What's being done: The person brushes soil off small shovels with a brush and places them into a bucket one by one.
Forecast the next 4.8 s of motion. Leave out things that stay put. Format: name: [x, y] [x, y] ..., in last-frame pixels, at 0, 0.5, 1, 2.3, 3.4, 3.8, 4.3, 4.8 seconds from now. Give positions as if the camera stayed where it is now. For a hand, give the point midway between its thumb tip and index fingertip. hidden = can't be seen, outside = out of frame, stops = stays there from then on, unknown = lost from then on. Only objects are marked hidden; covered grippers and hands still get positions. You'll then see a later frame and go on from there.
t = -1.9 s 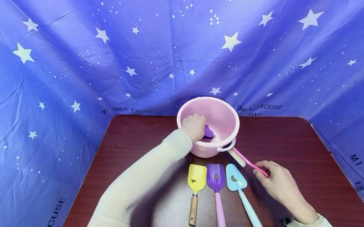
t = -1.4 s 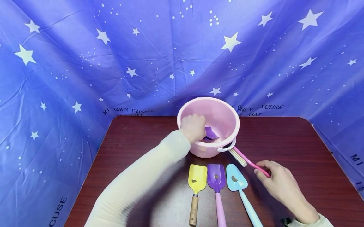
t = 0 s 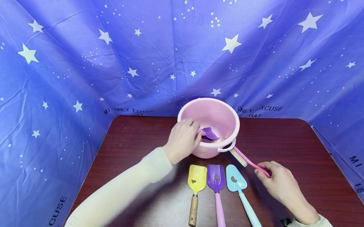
pink brush: [249, 162] [249, 162] [251, 160] [255, 157] [256, 159] stops
left hand: [203, 132] [195, 142] [190, 154] [192, 194] [200, 205] [201, 204] [197, 204] [194, 203]
right hand: [262, 169] [261, 169] [263, 166] [267, 164] [267, 166] stops

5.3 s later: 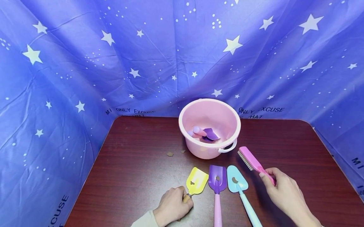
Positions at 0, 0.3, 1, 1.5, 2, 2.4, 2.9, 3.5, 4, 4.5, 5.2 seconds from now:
pink brush: [256, 165] [255, 167] [252, 172] [241, 174] [225, 175] [214, 174] [202, 173] [192, 177] [186, 183] [184, 181] [187, 173]
yellow shovel with wooden handle: [192, 191] [191, 192] [185, 188] [181, 185] [178, 185] [176, 185] [174, 185] [173, 184] [171, 185] stops
left hand: [191, 202] [190, 202] [184, 198] [181, 195] [178, 195] [176, 195] [175, 194] [173, 194] [172, 194] [171, 195] [169, 197]
right hand: [268, 173] [267, 175] [264, 181] [255, 185] [239, 185] [227, 184] [215, 183] [204, 187] [198, 191] [197, 189] [199, 180]

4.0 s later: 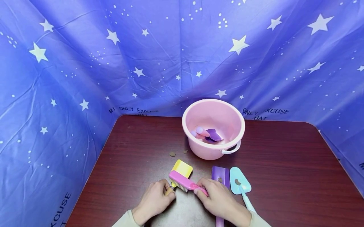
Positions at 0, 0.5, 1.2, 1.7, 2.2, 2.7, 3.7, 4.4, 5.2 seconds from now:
pink brush: [188, 184] [187, 182] [190, 174] [185, 180] [184, 182] [190, 172] [199, 168] [192, 181] [194, 181]
yellow shovel with wooden handle: [173, 185] [172, 186] [171, 187] [171, 186] [171, 186] [171, 187] [166, 182] [169, 180] [173, 184]
right hand: [200, 192] [199, 190] [202, 181] [197, 188] [197, 190] [202, 181] [211, 177] [203, 189] [205, 187]

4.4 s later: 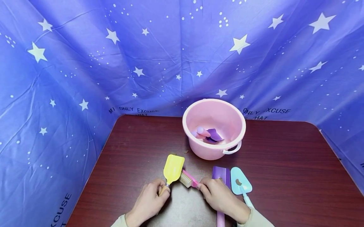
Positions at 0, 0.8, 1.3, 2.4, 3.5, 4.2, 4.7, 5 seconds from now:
pink brush: [193, 181] [194, 181] [200, 171] [196, 182] [208, 173] [216, 173] [225, 173] [228, 174]
yellow shovel with wooden handle: [169, 180] [173, 185] [174, 187] [176, 185] [175, 185] [168, 173] [163, 164] [162, 157]
left hand: [171, 192] [174, 196] [174, 197] [176, 195] [175, 195] [168, 185] [163, 174] [163, 167]
right hand: [204, 189] [205, 188] [212, 180] [206, 190] [222, 184] [230, 184] [241, 184] [243, 185]

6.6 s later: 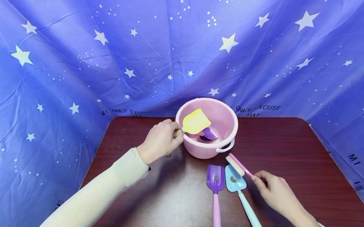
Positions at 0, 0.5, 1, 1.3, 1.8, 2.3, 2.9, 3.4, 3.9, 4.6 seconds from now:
pink brush: [243, 169] [249, 168] [250, 166] stops
yellow shovel with wooden handle: [187, 127] [200, 123] [208, 124] [210, 130] [212, 139] [211, 139] [208, 141] [205, 141] stops
left hand: [181, 136] [194, 129] [205, 127] [207, 128] [212, 132] [210, 132] [210, 130] [208, 131] [206, 138] [205, 162]

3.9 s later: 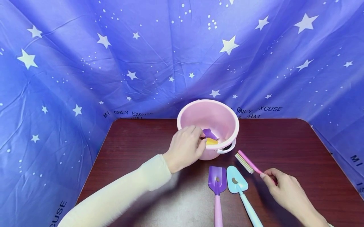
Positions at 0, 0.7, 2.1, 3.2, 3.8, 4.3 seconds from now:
left hand: [208, 139] [206, 163] [220, 205] [229, 214] [226, 214] [217, 212]

